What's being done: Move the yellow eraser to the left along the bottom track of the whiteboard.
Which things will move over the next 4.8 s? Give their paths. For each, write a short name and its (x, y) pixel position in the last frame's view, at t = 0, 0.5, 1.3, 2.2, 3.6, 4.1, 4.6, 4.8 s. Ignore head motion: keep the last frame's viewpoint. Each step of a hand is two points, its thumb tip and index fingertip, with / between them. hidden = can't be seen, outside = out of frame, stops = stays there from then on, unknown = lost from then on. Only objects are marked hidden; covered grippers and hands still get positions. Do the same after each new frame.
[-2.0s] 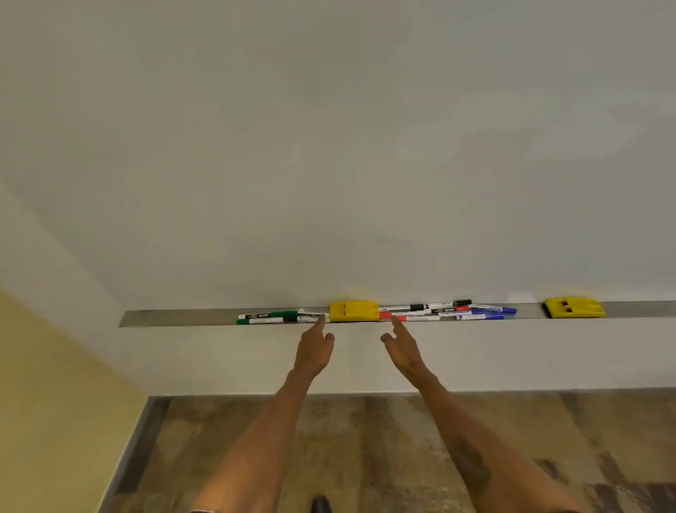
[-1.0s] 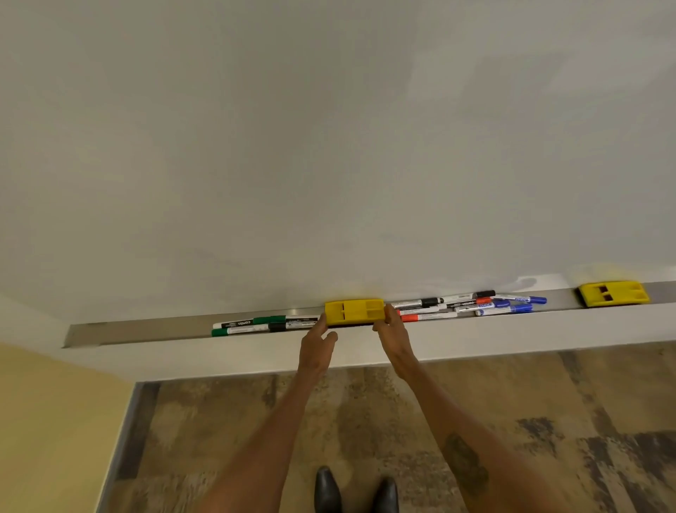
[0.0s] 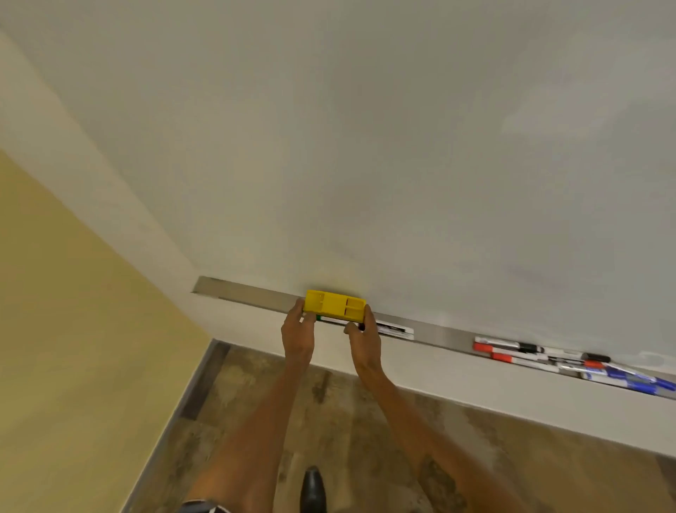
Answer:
yellow eraser: (335, 306) (255, 292) (239, 289) stops
left hand: (311, 312)/(313, 306) (227, 299)/(225, 286) (224, 296)/(217, 283) (322, 301)/(319, 289) outside outside outside outside
right hand: (348, 326)/(360, 305) (261, 309)/(265, 292) (241, 307)/(255, 287) (346, 321)/(365, 301) outside outside outside outside

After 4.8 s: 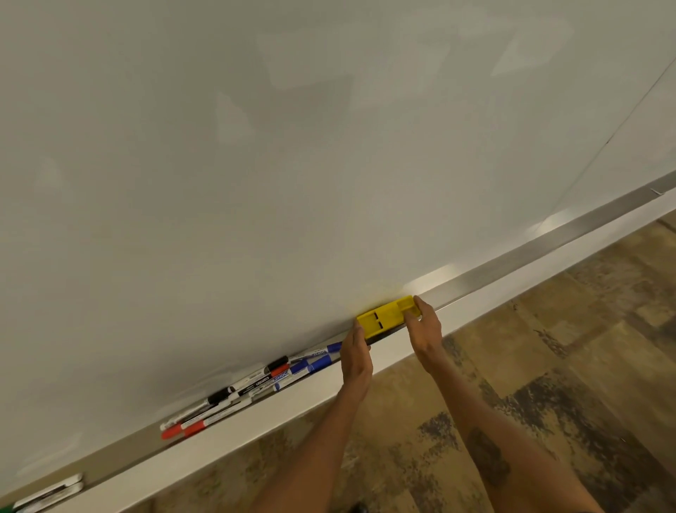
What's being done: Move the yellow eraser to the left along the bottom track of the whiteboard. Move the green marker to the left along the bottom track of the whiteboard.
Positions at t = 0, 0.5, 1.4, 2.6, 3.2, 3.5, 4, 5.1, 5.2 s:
yellow eraser: (388, 316) (296, 367) outside outside outside outside outside stops
left hand: (359, 323)/(365, 321) (268, 364)/(282, 358) outside outside outside outside outside outside outside
right hand: (409, 305)/(416, 297) (333, 351)/(346, 336) outside outside outside outside outside outside outside

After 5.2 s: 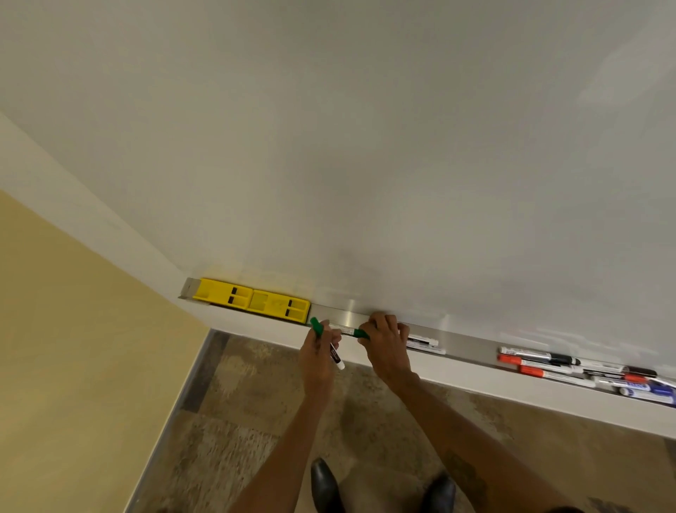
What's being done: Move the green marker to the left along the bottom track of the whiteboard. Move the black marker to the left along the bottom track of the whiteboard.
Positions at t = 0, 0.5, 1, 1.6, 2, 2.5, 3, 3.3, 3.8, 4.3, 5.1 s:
green marker: (327, 344) (366, 317) (357, 339) (370, 363) (363, 348) (346, 336) (338, 329) stops
green marker: (344, 331) (378, 305) (361, 334) (373, 358) (365, 343) (346, 329) (339, 322) stops
green marker: (417, 338) (411, 336) (404, 334) (405, 333) (368, 330) (348, 321) (342, 316) (338, 314) stops
left hand: (329, 327)/(335, 327) (372, 319)/(372, 310) (358, 330)/(356, 321) (367, 353)/(363, 345) (362, 340)/(361, 333) (347, 321)/(345, 320) (337, 343)/(326, 319) (338, 345)/(330, 306) (335, 350)/(326, 313) (342, 354)/(334, 319) (412, 353)/(405, 344)
right hand: (361, 336)/(363, 327) (377, 303)/(373, 295) (425, 346)/(412, 328) (433, 347)/(416, 327) (388, 335)/(379, 330) (370, 331)/(368, 325) (358, 322)/(357, 319) (357, 322)/(359, 317) (366, 340)/(366, 326) (369, 336)/(370, 318) (455, 354)/(449, 340)

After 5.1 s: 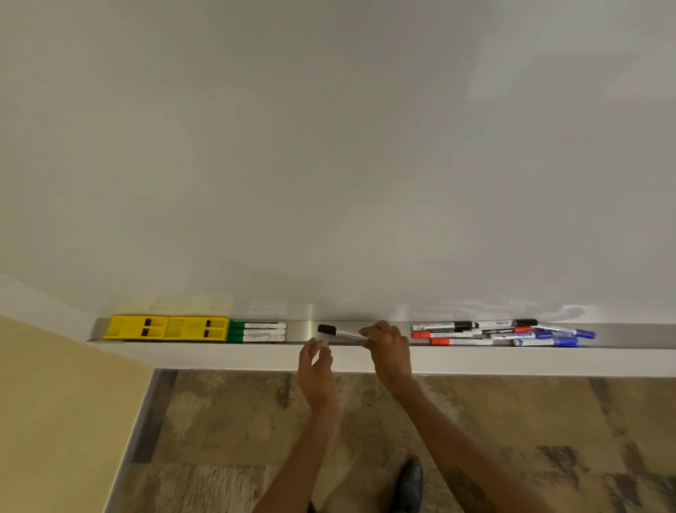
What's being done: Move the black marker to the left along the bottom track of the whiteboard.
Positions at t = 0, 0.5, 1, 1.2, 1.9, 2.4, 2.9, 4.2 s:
black marker: (345, 334) (397, 341) (431, 347) (435, 347) (442, 345) (441, 347) (410, 363) (410, 365)
black marker: (507, 324) (507, 324) (509, 323) (509, 323) (515, 314) (429, 337) (400, 353) (400, 359)
left hand: (327, 346)/(320, 340) (384, 327)/(387, 325) (417, 332)/(420, 331) (422, 333)/(424, 331) (428, 331)/(429, 327) (430, 336)/(433, 331) (400, 346)/(402, 346) (397, 349)/(399, 348)
right hand: (368, 340)/(362, 328) (472, 331)/(471, 328) (515, 322)/(514, 328) (512, 319)/(513, 326) (519, 315)/(523, 315) (444, 343)/(438, 331) (440, 340)/(433, 315) (442, 341)/(431, 323)

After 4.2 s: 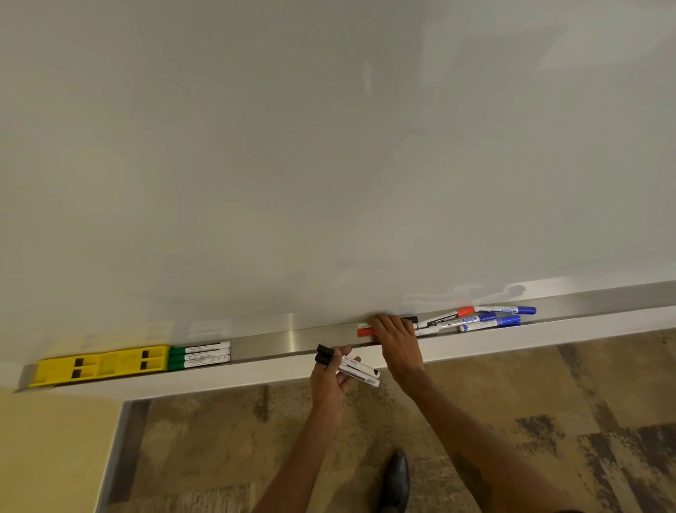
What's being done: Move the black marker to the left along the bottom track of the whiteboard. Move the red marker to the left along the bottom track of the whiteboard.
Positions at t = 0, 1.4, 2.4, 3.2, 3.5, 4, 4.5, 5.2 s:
black marker: (348, 370) (357, 351) (285, 359) (266, 354) stops
black marker: (349, 362) (358, 341) (285, 352) (265, 348) stops
black marker: (388, 323) (386, 322) (292, 339) (271, 338) (265, 337) stops
left hand: (340, 354)/(343, 352) (352, 335)/(355, 333) (282, 345)/(284, 342) (237, 367)/(219, 359) (270, 369)/(246, 338) (269, 377)/(245, 344) (262, 379)/(241, 343) (344, 348)/(346, 336)
right hand: (385, 338)/(373, 322) (405, 313)/(413, 309) (295, 338)/(291, 320) (287, 342)/(285, 336) (285, 340)/(287, 334) (288, 343)/(287, 344) (287, 343)/(284, 343) (398, 331)/(391, 318)

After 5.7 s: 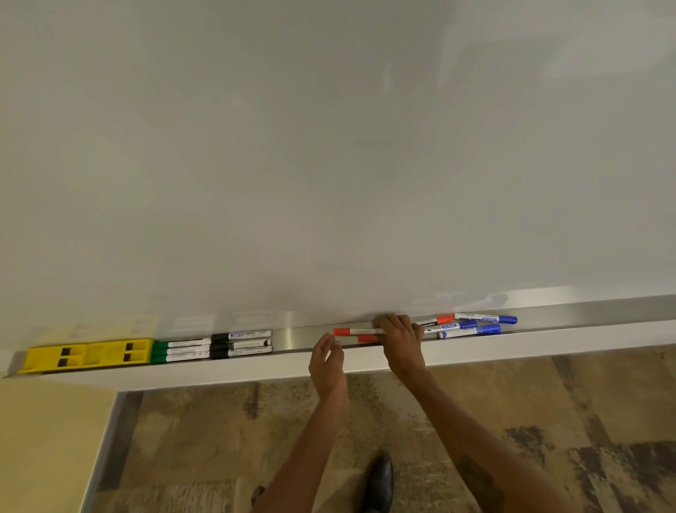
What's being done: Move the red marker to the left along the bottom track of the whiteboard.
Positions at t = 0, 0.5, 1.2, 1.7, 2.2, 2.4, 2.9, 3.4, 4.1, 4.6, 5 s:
red marker: (363, 331) (360, 333) (341, 361) (357, 349) (362, 361) (374, 358) (391, 347) (390, 339) (334, 343) (313, 345) (309, 344)
red marker: (378, 337) (378, 337) (381, 339) (363, 342) (368, 355) (378, 352) (395, 342) (393, 332) (334, 336) (313, 338) (308, 337)
red marker: (428, 323) (428, 323) (428, 323) (428, 323) (424, 325) (422, 326) (420, 323) (427, 313) (337, 328) (317, 331) (311, 330)
left hand: (339, 346)/(334, 337) (342, 337)/(340, 335) (339, 349)/(337, 343) (352, 337)/(359, 331) (356, 345)/(362, 339) (368, 340)/(375, 338) (386, 333)/(394, 334) (382, 320)/(388, 319) (328, 327)/(332, 325) (303, 334)/(303, 332) (294, 353)/(275, 340)
right hand: (385, 335)/(376, 321) (379, 335)/(374, 327) (376, 338)/(367, 330) (384, 330)/(382, 317) (421, 320)/(459, 325) (416, 321)/(449, 322) (427, 319)/(445, 319) (444, 304)/(452, 309) (337, 331)/(327, 322) (343, 334)/(338, 333) (335, 331)/(332, 329)

